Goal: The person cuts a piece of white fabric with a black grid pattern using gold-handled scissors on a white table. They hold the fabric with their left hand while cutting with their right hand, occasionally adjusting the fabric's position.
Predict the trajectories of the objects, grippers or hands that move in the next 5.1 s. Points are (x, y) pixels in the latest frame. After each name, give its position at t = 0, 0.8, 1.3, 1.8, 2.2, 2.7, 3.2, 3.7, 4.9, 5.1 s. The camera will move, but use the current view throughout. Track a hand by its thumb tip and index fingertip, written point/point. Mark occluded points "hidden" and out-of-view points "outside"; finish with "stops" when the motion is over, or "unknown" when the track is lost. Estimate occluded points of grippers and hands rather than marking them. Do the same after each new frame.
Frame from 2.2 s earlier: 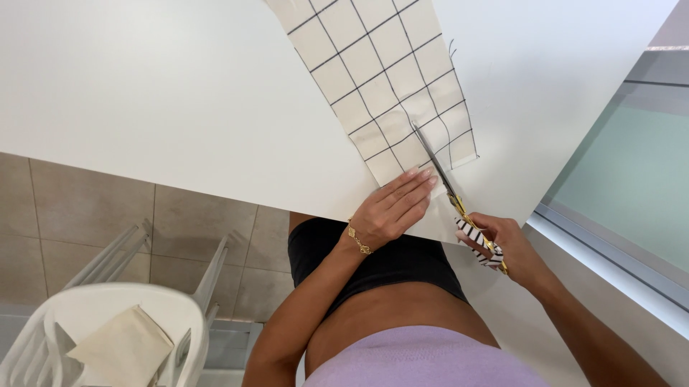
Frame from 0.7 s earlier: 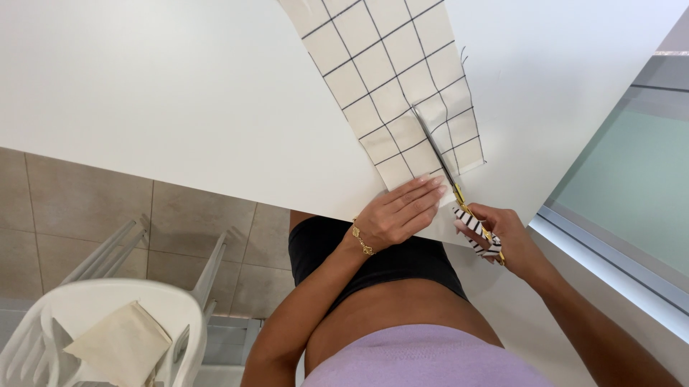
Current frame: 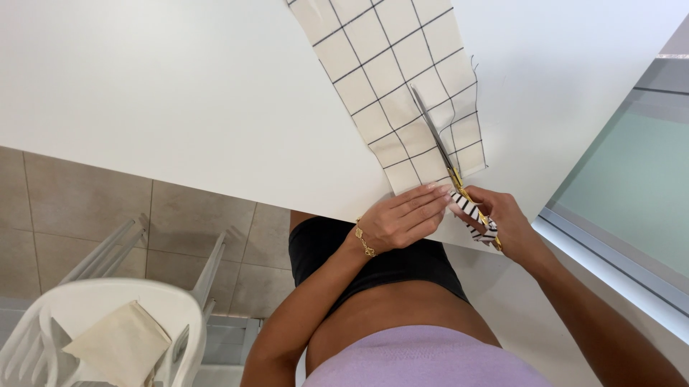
gold-handled scissors: (453, 174) (453, 164) (449, 168) (448, 155) (449, 155) (451, 158) (447, 164) (438, 163) (435, 144) (432, 139)
long white grid-pattern fabric strip: (396, 90) (397, 88) (397, 93) (401, 93) (403, 93) (403, 92) (381, 73) (374, 70) (380, 77) (378, 81)
left hand: (446, 211)/(445, 210) (450, 217)/(447, 216) (447, 222)/(445, 222) (451, 235)/(453, 231) (453, 237)/(453, 233) (452, 235)/(451, 229) (457, 216)/(459, 176) (454, 223)/(455, 179) (451, 249)/(457, 203) (453, 253)/(454, 206)
right hand: (455, 214)/(454, 214) (458, 196)/(459, 200) (453, 206)/(457, 212) (453, 185)/(453, 193) (447, 184)/(452, 193) (458, 196)/(459, 203) (449, 201)/(453, 213) (435, 202)/(433, 199) (440, 185)/(437, 185) (439, 178)/(434, 180)

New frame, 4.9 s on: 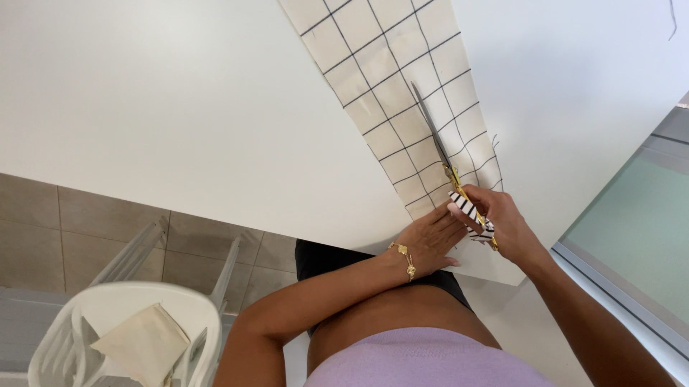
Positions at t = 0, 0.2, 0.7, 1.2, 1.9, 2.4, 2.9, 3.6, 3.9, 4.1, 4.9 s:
gold-handled scissors: (450, 172) (447, 167) (450, 166) (444, 154) (444, 151) (438, 138) (435, 133) (439, 151) (439, 148) (438, 145) (439, 141)
long white grid-pattern fabric strip: (398, 103) (396, 105) (400, 105) (397, 106) (396, 105) (394, 101) (392, 96) (383, 81) (381, 84) (384, 86) (389, 85)
left hand: (463, 270)/(470, 225) (465, 273)/(467, 227) (468, 275)/(472, 226) (471, 280)/(478, 226) (475, 282)/(483, 226) (478, 285)/(487, 228) (479, 288)/(488, 230) (447, 242)/(467, 210) (449, 244)/(466, 214) (448, 247)/(470, 216) (446, 250)/(477, 216)
right hand: (454, 211)/(452, 211) (454, 204)/(449, 206) (458, 206)/(455, 202) (450, 189)/(448, 194) (452, 185)/(451, 188) (441, 172)/(438, 177) (443, 167)/(440, 170) (438, 190)/(434, 192) (445, 184)/(438, 182) (441, 182)/(436, 177) (447, 177)/(440, 175)

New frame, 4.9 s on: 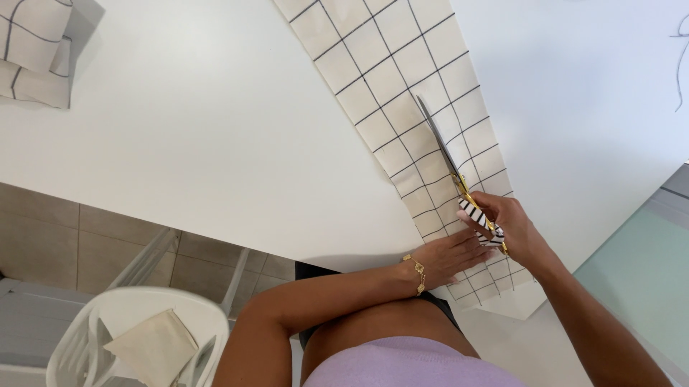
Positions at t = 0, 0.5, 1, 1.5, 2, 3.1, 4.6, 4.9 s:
gold-handled scissors: (460, 183) (455, 173) (453, 172) (450, 165) (448, 163) (440, 146) (427, 126) (425, 126)
left hand: (459, 283)/(491, 254) (461, 287)/(493, 255) (465, 294)/(497, 257) (467, 300)/(498, 259) (469, 304)/(499, 262) (472, 309)/(501, 268) (495, 301)/(528, 273) (459, 231)/(478, 200)
right hand: (466, 217)/(459, 215) (460, 205)/(453, 206) (461, 207)/(454, 206) (455, 197)/(446, 195) (455, 199)/(449, 193) (443, 183)/(438, 181) (429, 164)/(447, 175) (429, 160)/(433, 167)

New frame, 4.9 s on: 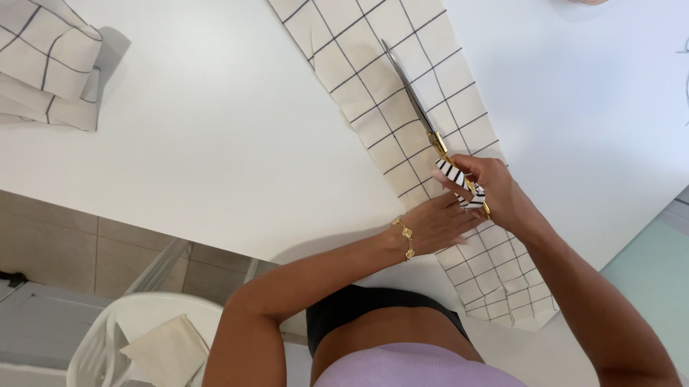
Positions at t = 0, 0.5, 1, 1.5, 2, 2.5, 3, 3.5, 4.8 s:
gold-handled scissors: (437, 141) (466, 187) (462, 173) (461, 171) (456, 162) (453, 156) (450, 152) (445, 139) (453, 153)
left hand: (472, 244)/(491, 214) (498, 275)/(513, 251) (493, 278)/(520, 250) (492, 280)/(519, 255) (494, 285)/(523, 257) (493, 287)/(524, 259) (496, 291)/(527, 265) (494, 292)/(528, 266) (482, 254)/(507, 225)
right hand: (441, 174)/(445, 182) (469, 220)/(466, 219) (470, 205)/(463, 207) (470, 207)/(464, 206) (461, 194)/(457, 196) (462, 193)/(458, 189) (456, 194)/(453, 190) (451, 174)/(448, 172) (463, 188)/(462, 190)

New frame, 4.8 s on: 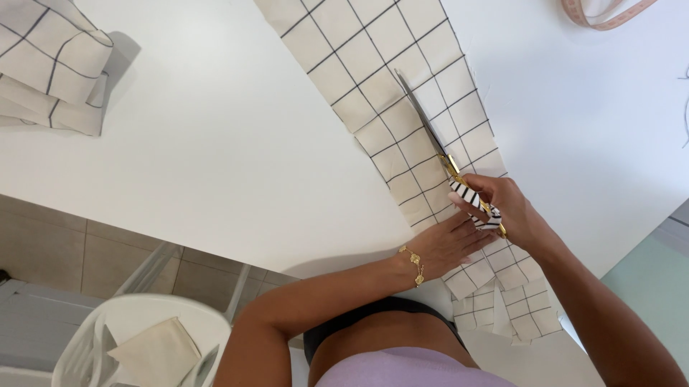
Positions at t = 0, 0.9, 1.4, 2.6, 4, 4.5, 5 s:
gold-handled scissors: (449, 163) (442, 152) (437, 140) (430, 127) (435, 141) (428, 128) (416, 117)
long white grid-pattern fabric strip: (418, 140) (417, 136) (418, 134) (417, 133) (410, 125) (399, 114) (382, 90)
left hand: (474, 262)/(499, 234) (474, 266)/(501, 240) (476, 270)/(505, 245) (479, 284)/(510, 260) (460, 233)/(483, 207) (463, 239)/(490, 208) (460, 245)/(489, 212)
right hand: (458, 197)/(457, 200) (449, 189)/(446, 188) (443, 175)/(438, 173) (438, 158)/(437, 163) (435, 170)/(442, 177) (430, 157)/(435, 167) (418, 152)/(452, 160)

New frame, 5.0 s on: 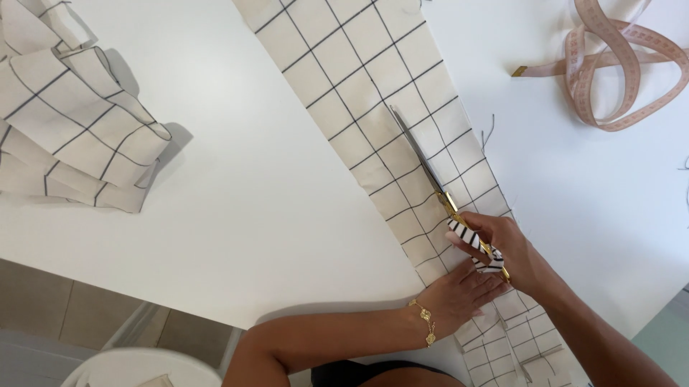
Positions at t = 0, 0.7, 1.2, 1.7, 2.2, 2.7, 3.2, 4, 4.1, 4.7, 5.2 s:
gold-handled scissors: (447, 202) (440, 190) (434, 185) (429, 175) (424, 172) (421, 169) (419, 165) (416, 159) (417, 163) (413, 163) (407, 141)
long white grid-pattern fabric strip: (401, 159) (393, 146) (395, 144) (395, 141) (395, 143) (398, 143) (398, 146) (407, 174) (408, 176) (374, 121) (369, 108)
left hand: (480, 314)/(509, 283) (484, 322)/(513, 289) (484, 328)/(513, 294) (484, 333)/(515, 299) (484, 335)/(515, 305) (485, 345)/(516, 317) (486, 347)/(514, 329) (488, 307)/(511, 278) (478, 296)/(496, 256) (446, 271)/(465, 245) (449, 275)/(476, 241)
right hand: (449, 235)/(483, 245) (437, 221)/(467, 235) (437, 217)/(470, 230) (429, 206)/(450, 224) (423, 205)/(455, 220) (419, 203)/(437, 221) (417, 199)/(437, 216) (435, 214)/(414, 196) (435, 212)/(417, 198) (411, 193)/(436, 216) (405, 170)/(425, 193)

